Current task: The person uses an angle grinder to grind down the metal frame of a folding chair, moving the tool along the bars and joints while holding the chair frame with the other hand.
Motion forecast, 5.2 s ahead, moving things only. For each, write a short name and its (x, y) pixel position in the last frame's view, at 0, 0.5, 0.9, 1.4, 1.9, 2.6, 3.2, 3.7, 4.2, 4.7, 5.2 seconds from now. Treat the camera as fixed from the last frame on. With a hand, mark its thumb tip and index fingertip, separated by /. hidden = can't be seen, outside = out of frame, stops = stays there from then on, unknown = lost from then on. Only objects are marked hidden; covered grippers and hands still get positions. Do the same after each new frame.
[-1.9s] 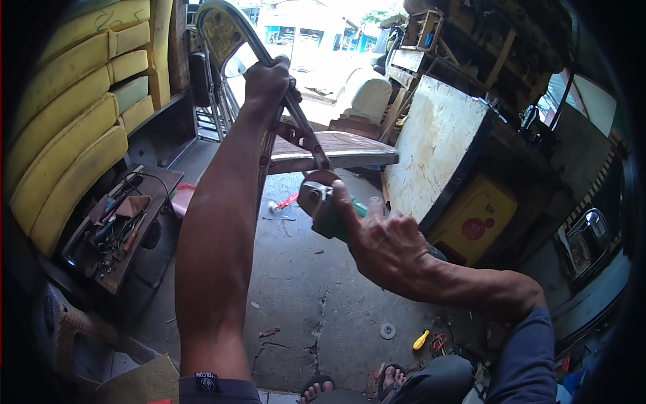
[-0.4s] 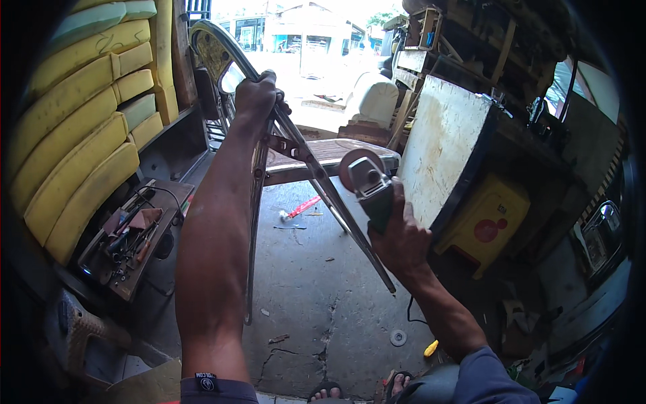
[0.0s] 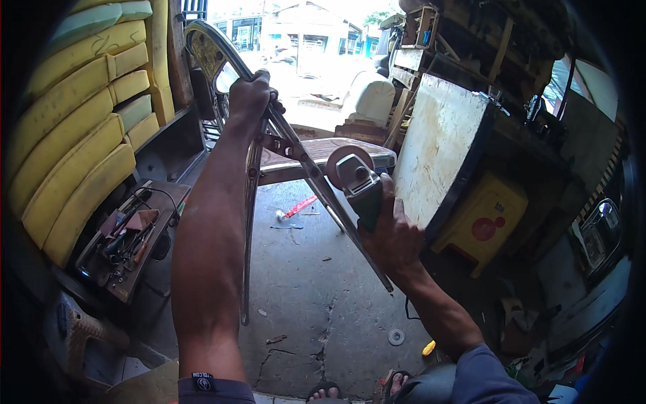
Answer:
metal folding chair: (298, 158) (299, 157) (299, 156) (297, 154) (290, 152) (291, 149) (284, 143) (281, 149) (286, 150) (293, 152) (340, 196)
green angle grinder: (363, 196) (382, 195) (410, 189) (380, 198) (353, 189) (394, 190) (373, 182) (394, 172) (401, 166) (412, 180) (445, 306)
left hand: (267, 70)/(271, 82) (266, 69)/(270, 82) (262, 69)/(267, 82) (255, 67)/(256, 80) (248, 65)/(245, 77) (237, 63)/(232, 73) (227, 62)/(221, 71) (228, 63)/(222, 73) (227, 67)/(221, 77) (230, 64)/(224, 76) (240, 140)/(246, 174)
right hand: (365, 222)/(390, 174) (379, 223)/(407, 178) (398, 215)/(432, 177) (377, 216)/(405, 182) (357, 207)/(380, 179) (382, 195)/(407, 179) (364, 187)/(381, 173) (384, 185)/(402, 162) (393, 181)/(413, 157) (404, 194)/(425, 172) (439, 315)/(454, 294)

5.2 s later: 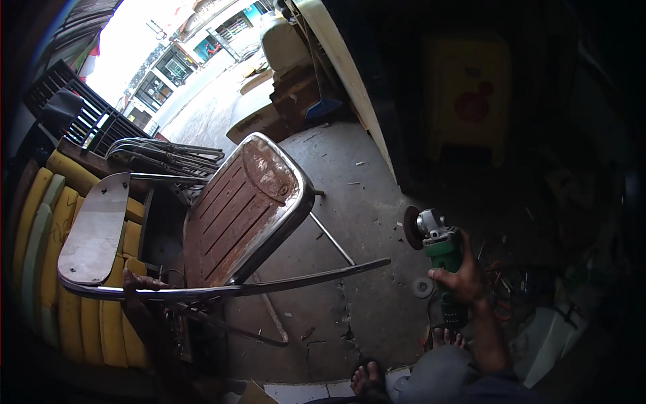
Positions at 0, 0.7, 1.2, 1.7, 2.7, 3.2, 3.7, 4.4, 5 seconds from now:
metal folding chair: (234, 217) (253, 254) (236, 265) (244, 304) (233, 315) (253, 310) (253, 306) (250, 305) (238, 301)
green angle grinder: (443, 252) (355, 302) (332, 313) (361, 328) (378, 333) (412, 301) (353, 344) (342, 344) (316, 338)
left hand: (124, 269)/(143, 279) (127, 316)/(144, 335) (120, 321)/(136, 338) (118, 334)/(132, 350) (120, 333)/(134, 347) (118, 337)/(129, 350) (119, 335)/(128, 347) (115, 337)/(125, 349) (113, 334)/(122, 347)
right hand: (433, 271)/(455, 227) (369, 323)/(363, 275) (339, 326)/(331, 305) (310, 338)/(302, 332) (344, 336)/(335, 328) (362, 323)/(359, 319) (358, 346)/(335, 327) (359, 345)/(330, 326) (336, 347)/(313, 327)

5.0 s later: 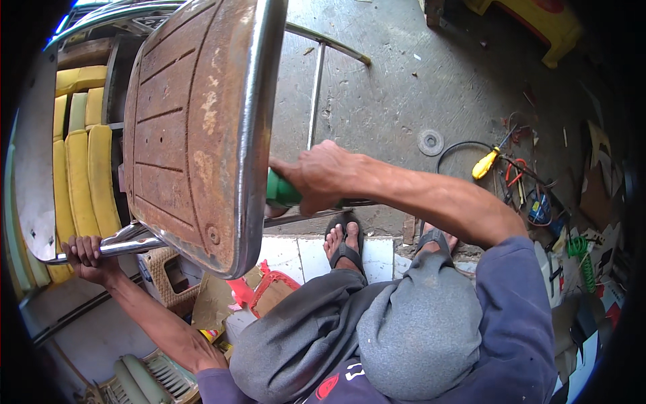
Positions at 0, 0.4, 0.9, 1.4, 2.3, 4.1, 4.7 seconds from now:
metal folding chair: (192, 141) (179, 149) (184, 157) (185, 156) (186, 143) (193, 139) (170, 104)
green angle grinder: (283, 189) (276, 188) (273, 197) (317, 205) (343, 189) (370, 198) (376, 196)
left hand: (64, 244)/(75, 255) (62, 247)/(74, 259) (62, 249)/(73, 262) (63, 247)/(73, 259) (64, 246)/(75, 257) (75, 237)/(87, 242) (43, 165)/(50, 178)
right hand: (308, 204)/(281, 171) (294, 205)/(278, 173) (295, 196)/(272, 175) (338, 213)/(309, 181) (356, 210)/(344, 169) (380, 224)/(376, 178) (384, 222)/(385, 173)

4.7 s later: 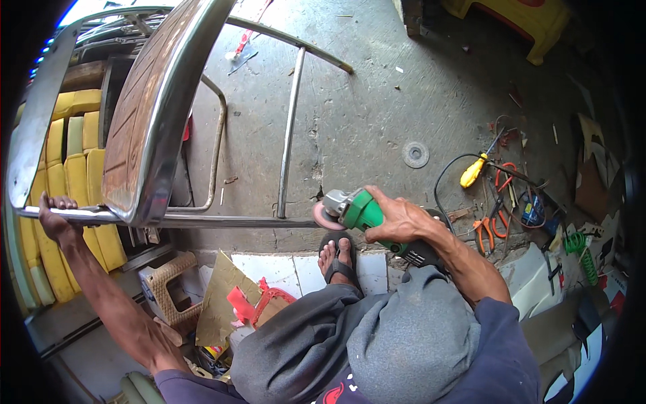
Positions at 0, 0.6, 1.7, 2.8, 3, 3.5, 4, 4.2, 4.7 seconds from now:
metal folding chair: (161, 131) (159, 115) (147, 114) (145, 44) (149, 33) (153, 24) (163, 21) (156, 17) (156, 7)
green angle grinder: (363, 212) (379, 216) (362, 194) (510, 132) (456, 122) (485, 149) (469, 142) (467, 146) (142, 66)
left hand: (44, 191)/(51, 204) (44, 175)/(48, 189) (38, 159)/(42, 171) unknown
right hand: (373, 238)/(372, 188) (379, 242)/(383, 192) (368, 215)/(357, 182) (486, 165)/(531, 101) (451, 162)/(504, 75) (468, 184)/(527, 132) (456, 174)/(510, 126) (468, 172)/(504, 118) (201, 39)/(85, 52)

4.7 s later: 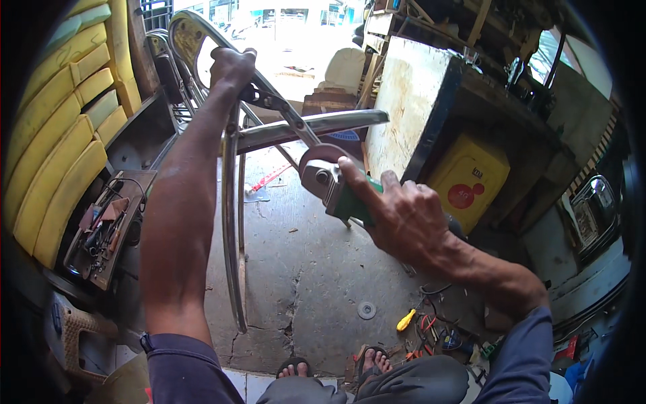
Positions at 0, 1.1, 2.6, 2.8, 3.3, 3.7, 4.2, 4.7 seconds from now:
metal folding chair: (288, 129) (294, 136) (299, 148) (296, 147) (299, 148) (298, 142) (301, 135) (317, 130)
green angle grinder: (351, 197) (317, 183) (312, 203) (312, 208) (312, 199) (371, 262) (353, 242) (392, 246)
left hand: (253, 54)/(228, 61) (270, 53)/(239, 58) (278, 58)/(247, 58) (277, 58)/(246, 58) (274, 53)/(246, 57) (280, 51)/(247, 53) (278, 49)/(251, 50) (270, 52)/(245, 50)
right hand: (371, 208)/(350, 162) (358, 203)/(305, 157) (350, 235)/(303, 173) (351, 236)/(304, 174) (345, 229)/(306, 172) (387, 275)/(366, 235) (377, 258)/(351, 218) (417, 255)/(387, 221)

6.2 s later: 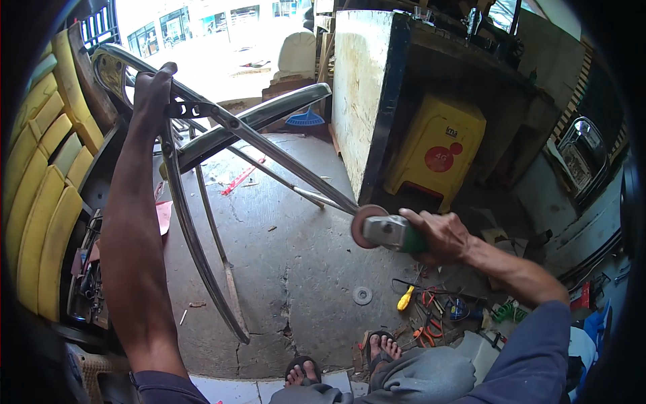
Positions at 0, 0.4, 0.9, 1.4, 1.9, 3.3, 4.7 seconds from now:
metal folding chair: (232, 129) (221, 132) (216, 131) (210, 132) (212, 134) (184, 251) (182, 248)
green angle grinder: (402, 233) (355, 182) (409, 240) (348, 190) (412, 248) (385, 244) (308, 172)
left hand: (172, 62)/(169, 81) (163, 64)/(163, 82) (162, 67)/(159, 83) (161, 65)/(161, 79) (164, 65)/(167, 77) (96, 255)/(101, 251) (100, 243)/(105, 236)
right hand: (412, 246)/(403, 206) (363, 207)/(365, 153) (406, 263)/(421, 215) (353, 222)/(363, 163) (405, 268)/(429, 231) (382, 263)/(409, 220) (299, 190)/(324, 159)

